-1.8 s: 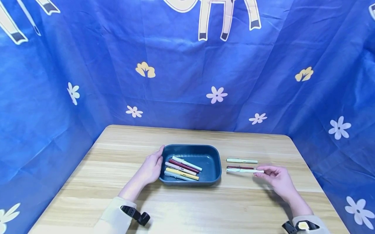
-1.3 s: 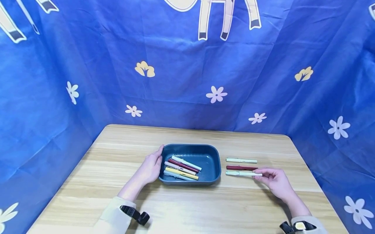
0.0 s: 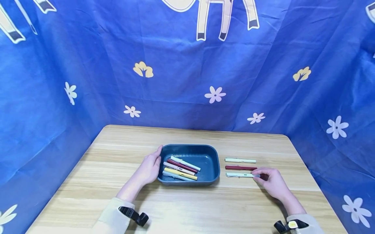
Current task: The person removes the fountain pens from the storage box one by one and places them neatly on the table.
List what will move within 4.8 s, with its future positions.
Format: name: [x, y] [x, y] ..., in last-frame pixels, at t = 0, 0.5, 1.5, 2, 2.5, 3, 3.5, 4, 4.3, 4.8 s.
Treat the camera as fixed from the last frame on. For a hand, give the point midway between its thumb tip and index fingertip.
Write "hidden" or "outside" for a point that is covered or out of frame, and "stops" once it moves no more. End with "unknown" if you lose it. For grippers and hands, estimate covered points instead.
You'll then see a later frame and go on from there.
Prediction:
right hand: [244, 177] [245, 177] [232, 162] [217, 155] [201, 154] [190, 156] [182, 160] stops

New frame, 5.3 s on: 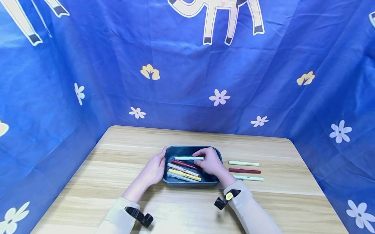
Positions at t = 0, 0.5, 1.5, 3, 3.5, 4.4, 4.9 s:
mint green fountain pen: [190, 158] [192, 156] [206, 155] [235, 165] [245, 172] [256, 184] [255, 186]
right hand: [183, 159] [186, 156] [202, 154] [232, 166] [244, 175] [253, 186] [250, 188]

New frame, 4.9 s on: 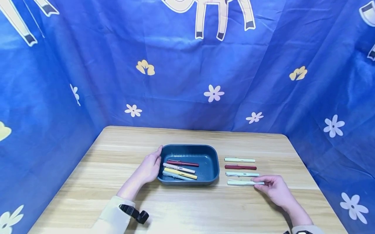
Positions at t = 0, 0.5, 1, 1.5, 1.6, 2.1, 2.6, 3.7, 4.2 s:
right hand: [245, 184] [242, 185] [242, 184] [242, 180] [241, 179] [233, 173] [219, 166] [189, 158] [182, 159]

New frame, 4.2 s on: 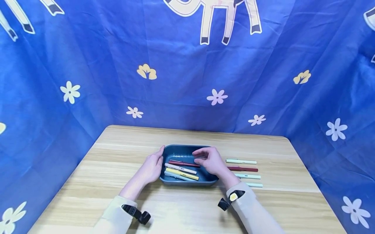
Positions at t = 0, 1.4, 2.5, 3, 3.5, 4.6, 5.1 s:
dark red fountain pen: [185, 164] hidden [190, 156] [202, 156] [217, 161] [242, 179] [248, 187]

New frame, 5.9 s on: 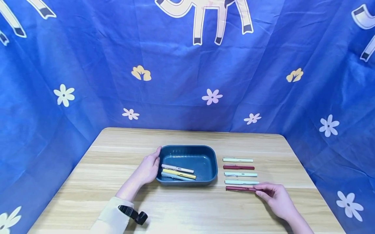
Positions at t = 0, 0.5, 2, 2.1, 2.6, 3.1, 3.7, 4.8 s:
right hand: [246, 192] [245, 192] [246, 183] [244, 180] [230, 168] [210, 163] [190, 160] [173, 165]

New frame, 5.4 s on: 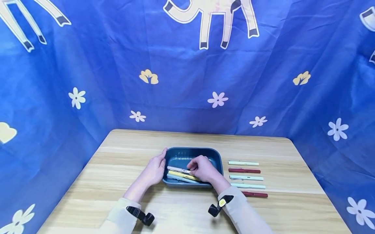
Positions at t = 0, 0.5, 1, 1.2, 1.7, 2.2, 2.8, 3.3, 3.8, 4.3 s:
pale pink fountain pen: [183, 171] [183, 169] [182, 167] [182, 166] [186, 160] [198, 163] [215, 172] [232, 181] [246, 193] [251, 201]
right hand: [179, 172] [179, 168] [178, 167] [178, 165] [184, 160] [198, 163] [218, 172] [235, 183] [248, 195] [252, 203]

